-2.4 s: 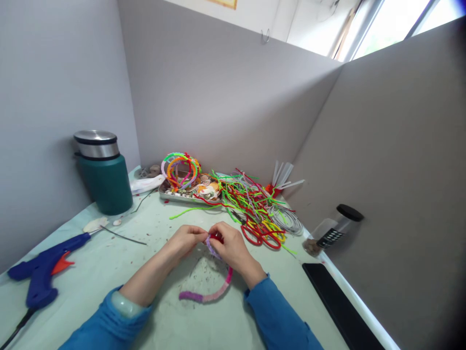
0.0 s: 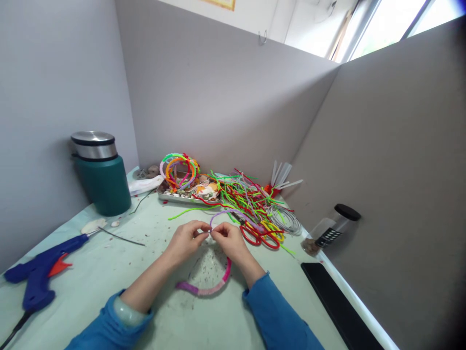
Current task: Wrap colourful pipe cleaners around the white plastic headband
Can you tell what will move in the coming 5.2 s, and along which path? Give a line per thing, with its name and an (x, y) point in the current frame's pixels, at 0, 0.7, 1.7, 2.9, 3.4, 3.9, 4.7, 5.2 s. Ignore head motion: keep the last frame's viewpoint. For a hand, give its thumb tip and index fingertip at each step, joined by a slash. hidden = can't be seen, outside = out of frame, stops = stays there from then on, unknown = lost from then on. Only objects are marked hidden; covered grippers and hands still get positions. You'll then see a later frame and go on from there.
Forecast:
headband wrapped in pink, red and purple: (228, 269) (228, 272) (227, 262) (224, 270) (227, 271) (224, 273) (222, 279) (225, 271)
light purple pipe cleaner: (221, 213) (223, 213) (194, 255) (187, 252) (190, 255) (178, 224) (184, 212) (189, 209)
left hand: (208, 233)/(211, 231) (208, 236)/(209, 239) (207, 228)/(205, 234) (209, 235)/(207, 232) (209, 239)/(207, 234) (208, 233)/(206, 238) (208, 230)/(203, 237) (206, 234)/(214, 231)
right hand: (213, 233)/(214, 235) (210, 235)/(211, 236) (188, 273)/(182, 281) (212, 232)/(210, 236) (212, 233)/(210, 238) (210, 234)/(210, 240) (208, 239)/(208, 244) (211, 234)/(211, 237)

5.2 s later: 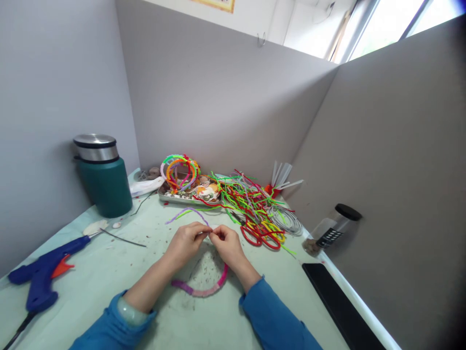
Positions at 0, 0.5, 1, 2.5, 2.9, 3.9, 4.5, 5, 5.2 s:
light purple pipe cleaner: (189, 210) (175, 227) (194, 250) (180, 223) (185, 219) (197, 249) (198, 248) (184, 224) (186, 224)

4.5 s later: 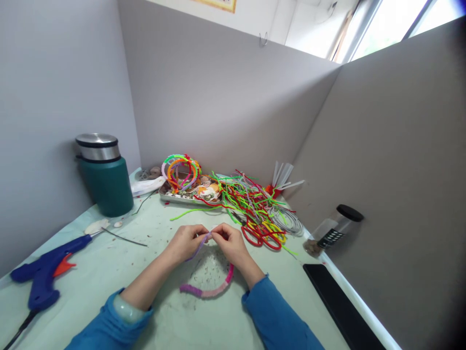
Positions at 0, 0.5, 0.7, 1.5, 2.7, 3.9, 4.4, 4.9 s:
light purple pipe cleaner: (199, 248) (185, 224) (187, 224) (191, 220) (202, 257) (208, 212) (210, 212) (215, 228)
left hand: (210, 235)/(210, 240) (210, 230)/(206, 246) (208, 227)/(206, 243) (206, 234)/(213, 231) (209, 238)/(211, 233) (209, 229)/(207, 235) (205, 234)/(214, 230) (207, 233)/(213, 233)

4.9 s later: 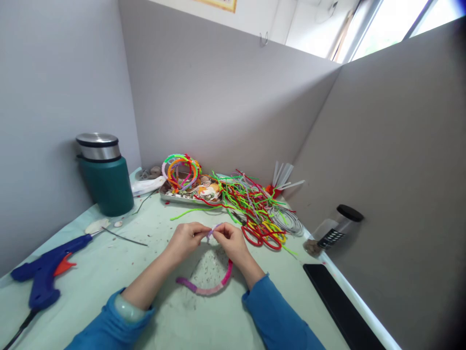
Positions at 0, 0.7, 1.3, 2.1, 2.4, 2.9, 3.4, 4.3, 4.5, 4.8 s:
light purple pipe cleaner: (215, 227) (208, 250) (207, 248) (198, 218) (207, 222) (204, 215) (198, 224) (206, 234) stops
left hand: (207, 233)/(213, 232) (209, 237)/(212, 228) (208, 234)/(212, 236) (210, 228)/(202, 244) (208, 231)/(207, 233) (206, 235)/(215, 231) (207, 234)/(214, 234) (205, 238)/(209, 239) stops

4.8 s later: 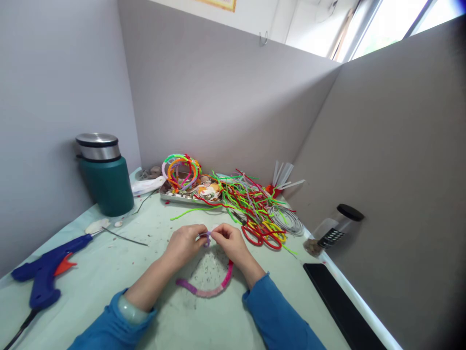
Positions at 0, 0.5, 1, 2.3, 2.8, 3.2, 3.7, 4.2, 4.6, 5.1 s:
headband wrapped in pink, red and purple: (229, 272) (229, 271) (230, 272) (229, 268) (230, 266) (233, 261) (228, 273) (231, 273) (230, 278) (235, 281)
light purple pipe cleaner: (208, 237) (209, 241) (197, 229) (211, 231) (202, 242) (199, 240) (202, 244) (198, 247) (194, 252) (214, 227)
left hand: (204, 238)/(207, 237) (208, 235)/(211, 236) (210, 232)/(205, 246) (206, 232)/(211, 233) (210, 232)/(210, 234) (209, 230)/(207, 230) (211, 235)/(206, 238) (210, 234)/(208, 239) (210, 235)/(209, 241) (214, 240)/(209, 251)
right hand: (213, 234)/(213, 236) (214, 233)/(211, 233) (214, 233)/(211, 235) (214, 232)/(214, 235) (218, 226)/(215, 233) (226, 221)/(221, 228) (213, 235)/(210, 237) (214, 235)/(211, 234) (206, 246)/(202, 246) (214, 233)/(212, 238)

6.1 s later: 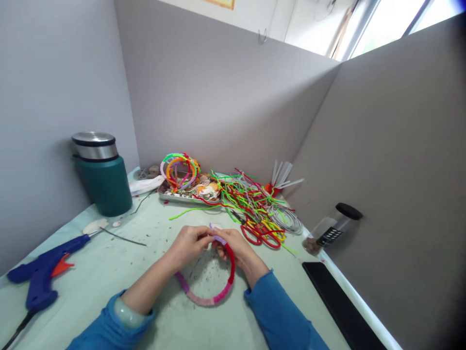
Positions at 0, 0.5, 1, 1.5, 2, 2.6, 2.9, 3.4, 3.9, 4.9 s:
headband wrapped in pink, red and purple: (232, 275) (228, 273) (229, 276) (230, 279) (230, 275) (231, 277) (231, 279) (237, 286) (237, 279) (229, 280)
light purple pipe cleaner: (216, 234) (210, 236) (206, 241) (202, 253) (206, 246) (202, 251) (199, 255) (219, 234) (219, 236) (197, 250)
left hand: (215, 237)/(218, 240) (209, 237)/(209, 240) (210, 234)/(203, 244) (209, 236)/(205, 249) (209, 234)/(206, 245) (212, 237)/(207, 247) (211, 237)/(206, 246) (216, 247)/(214, 256) (217, 242)/(221, 242) (210, 234)/(203, 245)
right hand: (215, 229)/(213, 240) (219, 227)/(215, 231) (212, 241)/(205, 240) (209, 245)/(207, 248) (212, 240)/(209, 240) (217, 240)/(211, 238) (209, 249)/(207, 250) (218, 230)/(219, 233) (214, 231)/(216, 239) (206, 251)/(201, 250)

